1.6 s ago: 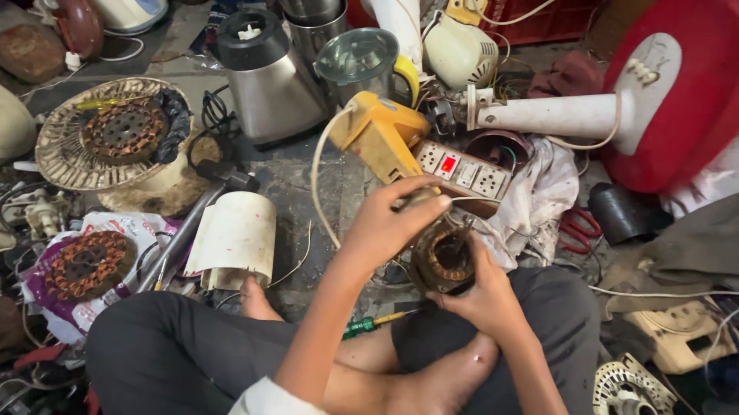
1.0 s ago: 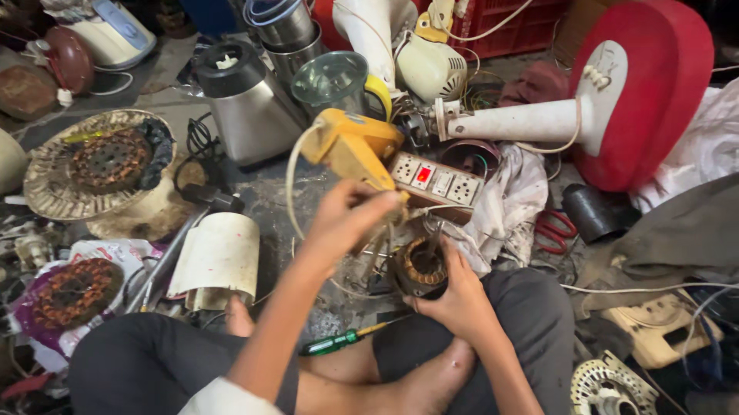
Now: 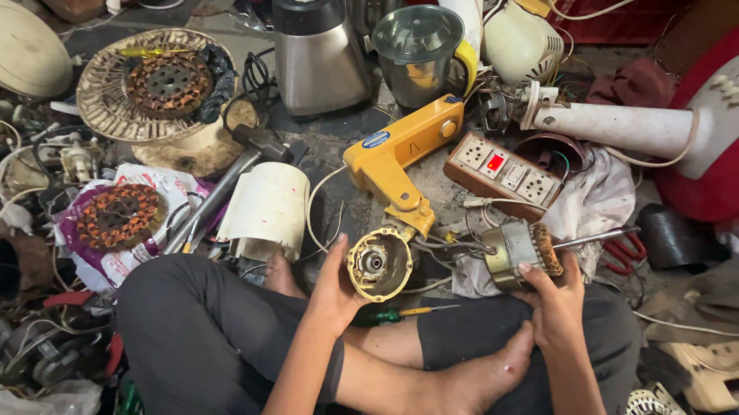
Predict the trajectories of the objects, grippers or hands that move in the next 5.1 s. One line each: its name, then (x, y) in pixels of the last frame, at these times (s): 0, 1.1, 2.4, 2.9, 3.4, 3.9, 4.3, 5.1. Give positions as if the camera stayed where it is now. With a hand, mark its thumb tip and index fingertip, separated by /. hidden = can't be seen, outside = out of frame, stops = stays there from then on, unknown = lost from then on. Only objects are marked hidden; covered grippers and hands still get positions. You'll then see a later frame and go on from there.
fan motor with copper windings and shaft: (522, 254) (508, 256) (490, 278) (502, 274) (494, 280) (486, 319) (481, 334) (495, 329)
brass motor end cover: (379, 265) (395, 277) (461, 203) (573, 222) (530, 235) (497, 260) (493, 260) (505, 204)
yellow wall fan base: (404, 141) (406, 141) (425, 130) (487, 133) (418, 148) (414, 156) (414, 156) (386, 174)
left hand: (340, 241)/(367, 244) (508, 261)/(479, 239) (447, 167)/(461, 167) (591, 198)/(601, 172) (523, 125)/(516, 122) (542, 303)/(538, 259) (512, 290)/(536, 259) (532, 200)/(560, 192)
right hand: (525, 268)/(546, 240) (546, 276)/(547, 250) (534, 264)/(512, 249) (548, 266)/(518, 251) (543, 270)/(516, 253) (527, 304)/(505, 278) (507, 325)/(490, 287) (543, 317)/(513, 284)

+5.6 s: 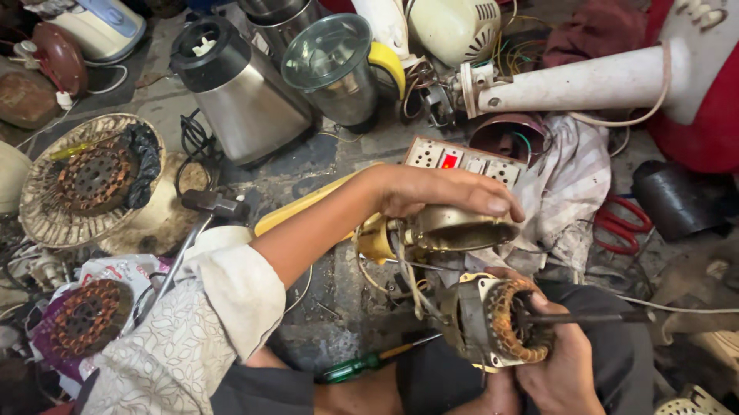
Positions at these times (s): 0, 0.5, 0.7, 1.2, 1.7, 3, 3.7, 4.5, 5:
fan motor with copper windings and shaft: (494, 320) (492, 320) (502, 327) (501, 330) (496, 316) (549, 346) (529, 357) (531, 341) (540, 369)
brass motor end cover: (462, 227) (465, 214) (484, 213) (503, 244) (503, 244) (483, 258) (485, 278) (497, 277) (493, 293)
yellow wall fan base: (318, 205) (314, 200) (321, 210) (332, 204) (332, 204) (323, 223) (324, 222) (330, 220) (332, 226)
left hand: (495, 211)/(519, 214) (488, 230)/(510, 209) (522, 226)/(511, 203) (419, 280)/(455, 291) (429, 205)/(428, 187) (423, 281)/(420, 260) (422, 287)/(446, 266) (440, 277)/(470, 245) (437, 293)/(458, 283)
right hand: (540, 295)/(500, 274) (533, 298)/(493, 278) (542, 306)/(502, 279) (540, 309)/(503, 275) (543, 302)/(514, 277) (613, 335)/(552, 287) (572, 350)/(539, 298) (587, 342)/(555, 303) (601, 366)/(560, 312)

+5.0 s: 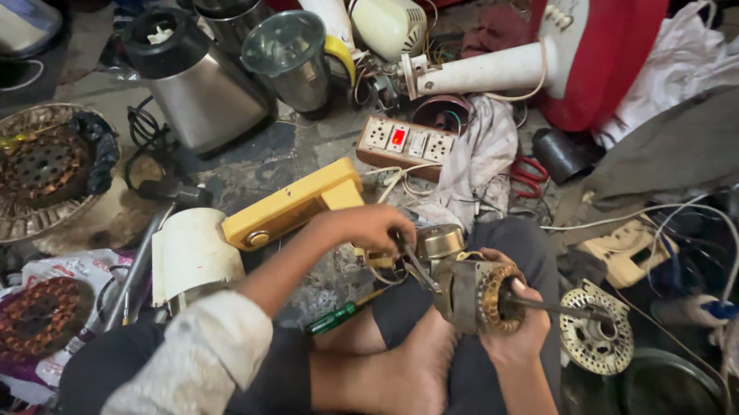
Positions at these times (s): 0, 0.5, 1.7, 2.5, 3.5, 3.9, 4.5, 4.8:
fan motor with copper windings and shaft: (479, 297) (482, 313) (535, 272) (493, 297) (467, 320) (453, 328) (458, 333) (455, 337)
brass motor end cover: (439, 242) (439, 243) (414, 85) (306, 142) (230, 198) (185, 280) (186, 307) (186, 307)
yellow wall fan base: (294, 205) (296, 204) (288, 165) (344, 243) (355, 278) (338, 299) (295, 320) (295, 320)
left hand: (392, 255)/(409, 245) (407, 261)/(410, 250) (446, 135)/(380, 45) (298, 162)/(282, 110) (338, 255)/(355, 198) (328, 294)/(322, 267) (378, 342)/(388, 322) (232, 291)/(185, 237)
right hand: (520, 283)/(489, 253) (529, 304)/(492, 269) (592, 254)/(556, 220) (540, 262)/(511, 246) (515, 313)/(489, 290) (494, 313)/(472, 291) (497, 316)/(475, 297) (499, 318)/(473, 300)

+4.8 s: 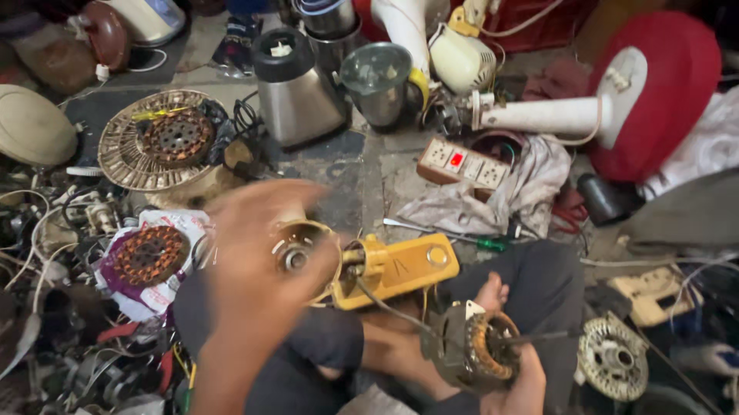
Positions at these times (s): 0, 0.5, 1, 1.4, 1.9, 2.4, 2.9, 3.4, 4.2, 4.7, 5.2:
fan motor with copper windings and shaft: (476, 347) (466, 351) (469, 315) (523, 270) (514, 294) (499, 305) (548, 340) (554, 304) (524, 337) (536, 332) (534, 321)
brass motor end cover: (300, 258) (322, 261) (363, 222) (397, 193) (456, 142) (437, 169) (713, 275) (410, 208) (476, 306) (492, 264) (520, 243)
yellow wall fan base: (398, 269) (396, 265) (387, 266) (416, 275) (467, 291) (434, 261) (494, 278) (453, 341) (395, 301) (393, 288) (395, 285)
left hand: (329, 253)/(309, 207) (297, 274)/(323, 236) (348, 207)/(347, 172) (532, 208)/(545, 188) (413, 116)/(469, 84) (456, 205)/(497, 176) (680, 295)/(677, 300) (395, 212)/(395, 200) (452, 294)/(477, 269) (466, 271)/(464, 242) (505, 245)/(501, 221)
right hand: (519, 337)/(498, 317) (503, 343)/(483, 322) (498, 282)/(474, 272) (551, 243)/(520, 234) (554, 273)/(524, 265) (532, 293)/(506, 284) (593, 332)/(559, 313) (608, 300)/(581, 283) (557, 325)/(532, 313) (573, 323)/(537, 315) (584, 311)/(523, 323)

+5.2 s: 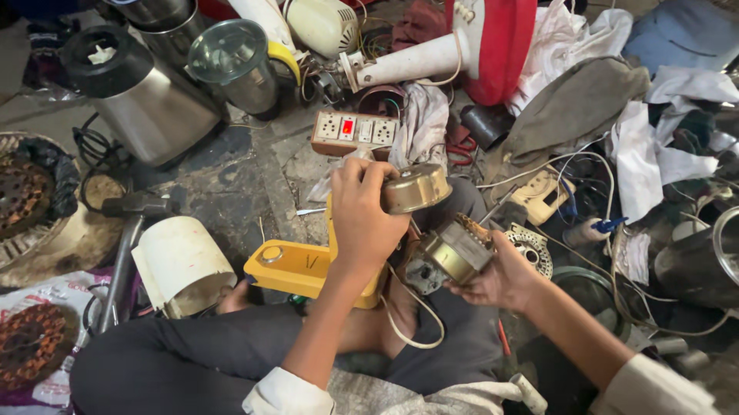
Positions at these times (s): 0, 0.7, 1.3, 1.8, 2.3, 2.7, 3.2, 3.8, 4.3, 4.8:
fan motor with copper windings and shaft: (457, 250) (446, 246) (444, 242) (376, 201) (337, 212) (320, 221) (334, 224) (403, 204) (413, 181) (411, 180)
brass motor end cover: (415, 189) (416, 191) (348, 156) (258, 114) (222, 121) (251, 109) (267, 102) (269, 118) (256, 156) (257, 131)
yellow wall fan base: (309, 272) (310, 269) (316, 261) (303, 259) (295, 256) (303, 257) (306, 250) (307, 245) (313, 254) (306, 247)
left hand: (405, 195)/(392, 174) (404, 200)/(402, 171) (322, 164)/(317, 143) (235, 112)/(218, 95) (194, 115)/(185, 106) (222, 102)/(218, 92) (252, 117)/(242, 92) (251, 126)/(235, 101) (217, 156)/(218, 125) (226, 136)/(218, 112)
right hand: (493, 227)/(450, 256) (474, 238)/(506, 210) (435, 255)/(463, 203) (388, 230)/(381, 135) (359, 247)/(325, 156) (348, 249)/(275, 171) (362, 252)/(293, 178) (417, 245)/(388, 146) (422, 215)/(401, 127) (422, 222)/(397, 115)

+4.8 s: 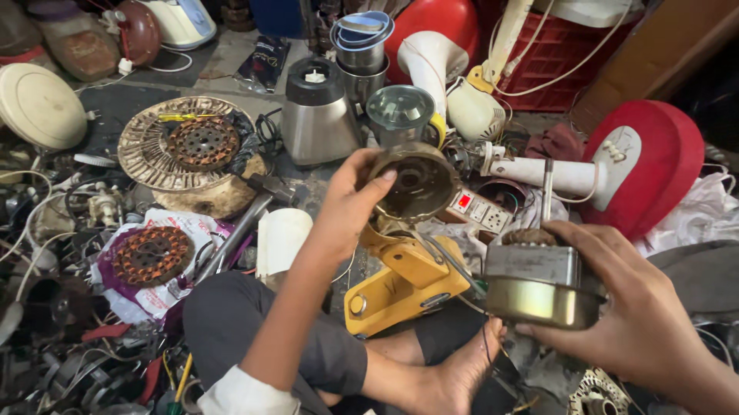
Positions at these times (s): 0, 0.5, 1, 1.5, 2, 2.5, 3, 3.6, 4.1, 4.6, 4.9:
fan motor with copper windings and shaft: (540, 282) (493, 310) (452, 375) (477, 353) (498, 341) (487, 343) (497, 302) (490, 279) (469, 236) (453, 228) (463, 236)
brass motor end cover: (412, 182) (374, 180) (435, 187) (478, 212) (470, 207) (477, 210) (470, 192) (466, 199) (446, 178) (424, 170) (415, 173)
yellow wall fan base: (404, 292) (401, 300) (409, 309) (407, 321) (408, 318) (409, 319) (410, 313) (400, 302) (390, 303) (383, 299) (384, 294)
left hand: (390, 176)/(390, 156) (347, 168)/(352, 154) (418, 194)/(396, 175) (453, 213)/(452, 181) (447, 204)/(456, 180) (455, 207)/(459, 183) (465, 190)/(467, 170) (454, 177)/(464, 173) (428, 148)/(454, 161) (397, 146)/(423, 156) (391, 153)/(412, 147)
right hand: (534, 324)/(551, 224) (484, 347)/(509, 259) (435, 408)/(472, 319) (462, 394)/(500, 293) (503, 384)/(486, 286) (489, 385)/(482, 287) (509, 350)/(481, 245) (505, 317)/(468, 233) (478, 257)/(493, 189) (481, 245)/(483, 203) (510, 246)/(483, 222)

